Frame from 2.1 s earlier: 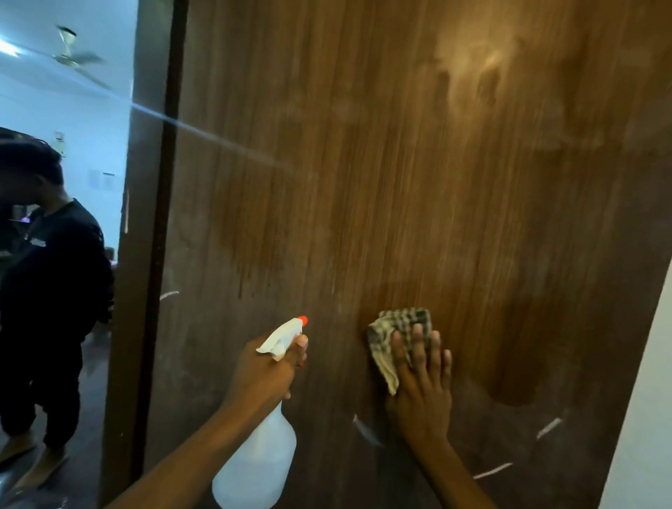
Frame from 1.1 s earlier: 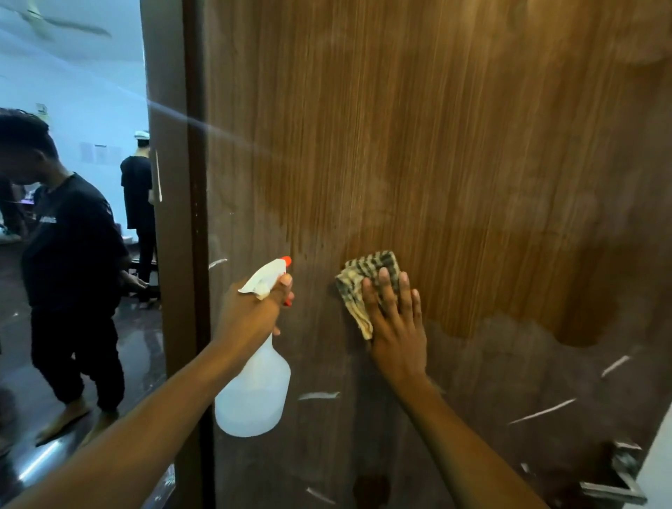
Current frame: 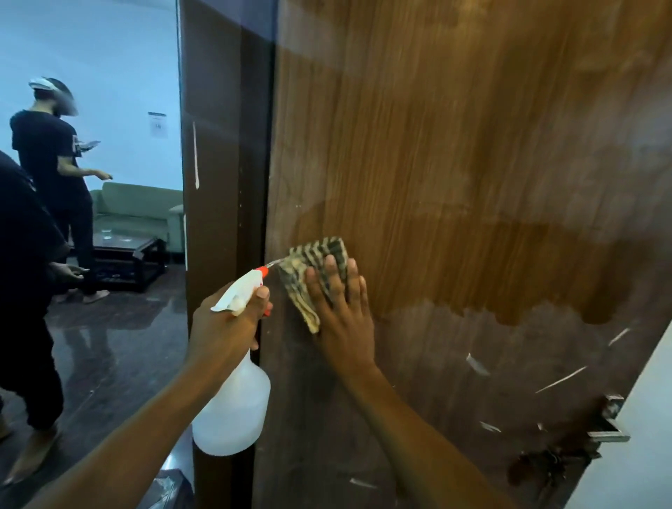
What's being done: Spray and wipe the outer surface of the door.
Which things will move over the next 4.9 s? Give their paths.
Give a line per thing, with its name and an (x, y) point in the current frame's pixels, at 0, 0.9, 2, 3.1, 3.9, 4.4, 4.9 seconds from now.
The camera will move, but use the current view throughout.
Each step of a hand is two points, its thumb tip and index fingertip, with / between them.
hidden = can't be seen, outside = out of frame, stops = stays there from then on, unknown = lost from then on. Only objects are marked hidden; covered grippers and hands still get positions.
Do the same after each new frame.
white spray bottle with orange nozzle: (235, 378) (179, 413) (247, 473) (404, 447) (482, 453) (492, 443) (514, 431)
checkered cleaning cloth: (311, 273) (308, 229) (367, 299) (461, 319) (559, 339) (541, 342) (559, 340)
left hand: (262, 285)/(261, 278) (222, 313)/(227, 314) (286, 377)/(284, 371) (427, 363)/(418, 361) (495, 371)/(494, 372) (506, 368)/(508, 369) (531, 361)/(522, 355)
right hand: (308, 308)/(315, 268) (280, 262)/(306, 223) (341, 330)/(367, 296) (446, 352)/(464, 317) (530, 358)/(563, 337) (520, 366)/(547, 339) (543, 365)/(567, 333)

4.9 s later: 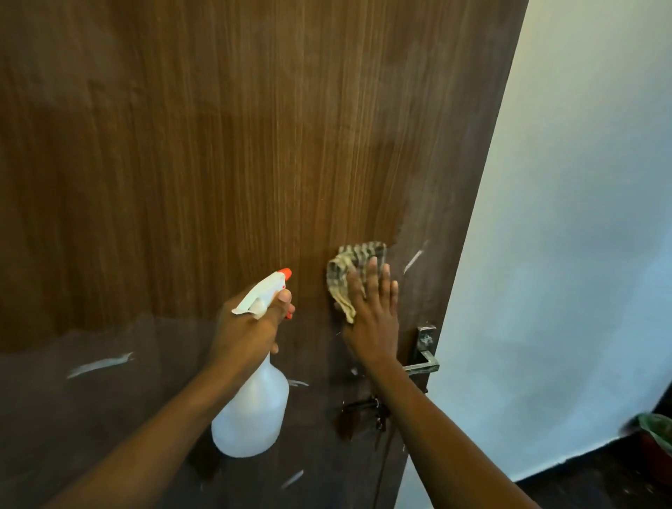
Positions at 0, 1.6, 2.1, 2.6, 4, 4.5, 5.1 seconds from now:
white spray bottle with orange nozzle: (255, 380) hidden (378, 439) (328, 457) (34, 484) outside outside
checkered cleaning cloth: (353, 272) (433, 308) (402, 327) (355, 330) (221, 317) (163, 320) (43, 340)
right hand: (341, 302)/(357, 262) (442, 330)/(433, 300) (416, 350)/(400, 322) (363, 361)/(358, 319) (200, 360)/(217, 310) (140, 363)/(156, 314) (24, 380)/(30, 336)

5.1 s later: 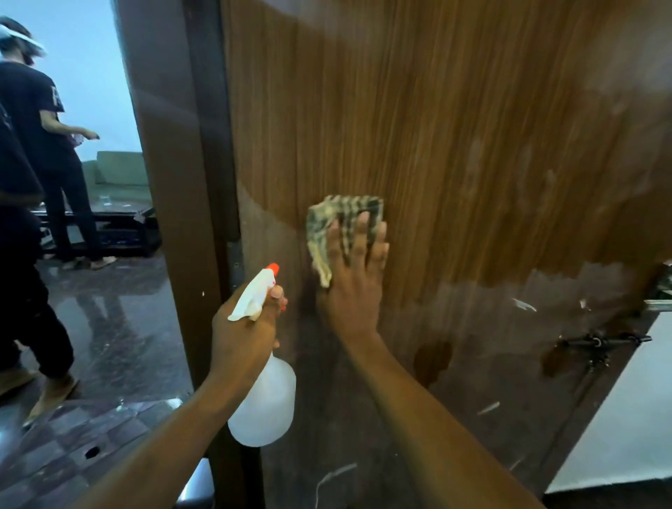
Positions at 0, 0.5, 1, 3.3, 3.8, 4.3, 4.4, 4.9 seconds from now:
white spray bottle with orange nozzle: (262, 373) (208, 373) (218, 405) hidden (668, 344) outside outside outside
checkered cleaning cloth: (341, 229) (274, 207) (311, 262) (612, 308) (663, 232) outside outside (651, 270)
left hand: (277, 289)/(270, 277) (226, 284)/(223, 274) (235, 320)/(236, 309) unknown
right hand: (320, 264)/(338, 222) (252, 241)/(269, 199) (285, 290)/(307, 252) (593, 298)/(614, 324) (638, 252)/(668, 231) outside outside outside/(668, 288)

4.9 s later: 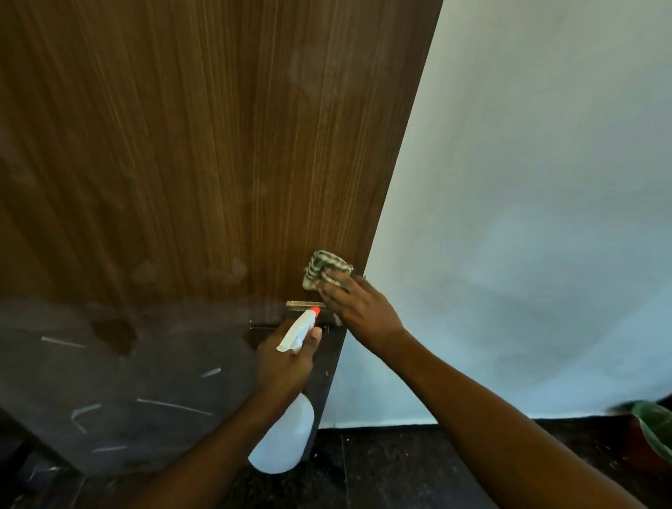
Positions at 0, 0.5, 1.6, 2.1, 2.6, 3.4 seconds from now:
white spray bottle with orange nozzle: (289, 407) (301, 402) (311, 400) (298, 403) (277, 412) (272, 414)
checkered cleaning cloth: (327, 271) (354, 283) (396, 309) (346, 295) (310, 294) (343, 305)
left hand: (320, 324)/(294, 322) (322, 318)/(298, 319) (338, 323)/(319, 318) (320, 325)/(301, 316) (291, 338)/(281, 333) (289, 338)/(280, 336)
right hand: (348, 326)/(326, 291) (351, 319)/(348, 275) (406, 321)/(398, 305) (349, 329)/(343, 295) (310, 335)/(301, 299) (339, 337)/(336, 306)

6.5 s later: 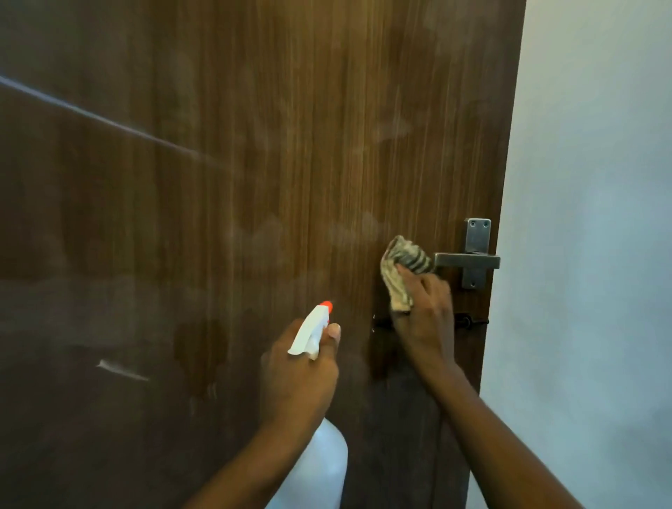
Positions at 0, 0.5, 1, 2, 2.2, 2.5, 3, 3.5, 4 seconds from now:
white spray bottle with orange nozzle: (315, 439) (204, 492) outside outside outside outside outside outside outside
checkered cleaning cloth: (403, 269) (344, 282) (282, 260) (113, 268) (71, 203) (9, 287) outside (23, 375) (47, 363)
left hand: (339, 322)/(330, 323) (224, 364)/(217, 348) (97, 369)/(104, 340) outside outside outside outside outside outside
right hand: (393, 298)/(404, 266) (349, 318)/(339, 281) (293, 298)/(282, 251) (128, 312)/(102, 263) (45, 244)/(56, 190) (39, 326)/outside (2, 403)/outside (50, 406)/(9, 371) (66, 398)/(32, 359)

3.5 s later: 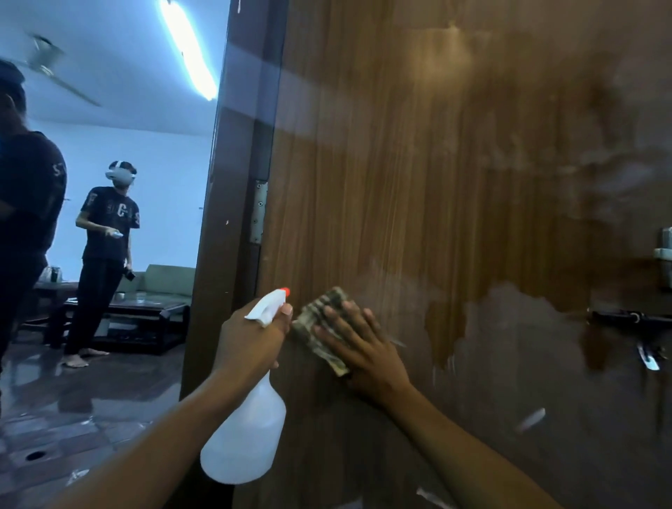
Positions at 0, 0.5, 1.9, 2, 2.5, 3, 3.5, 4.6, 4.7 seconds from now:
white spray bottle with orange nozzle: (249, 401) (281, 419) (408, 418) (414, 418) (439, 418) (490, 424) (510, 438) (548, 440) (554, 435)
checkered cleaning cloth: (323, 326) (338, 319) (443, 290) (442, 324) (486, 326) (539, 332) (604, 354) (594, 357) (587, 326)
left hand: (287, 303)/(280, 294) (315, 314)/(307, 310) (436, 323)/(428, 315) (443, 323)/(434, 314) (470, 327)/(454, 327) (521, 335)/(504, 332) (543, 352)/(513, 348) (579, 357)/(558, 350) (587, 354)/(563, 346)
right hand: (335, 356)/(321, 320) (343, 352)/(333, 313) (431, 321)/(438, 283) (441, 361)/(441, 320) (478, 363)/(484, 322) (530, 367)/(537, 325) (585, 385)/(606, 344) (584, 395)/(599, 346) (564, 358)/(583, 315)

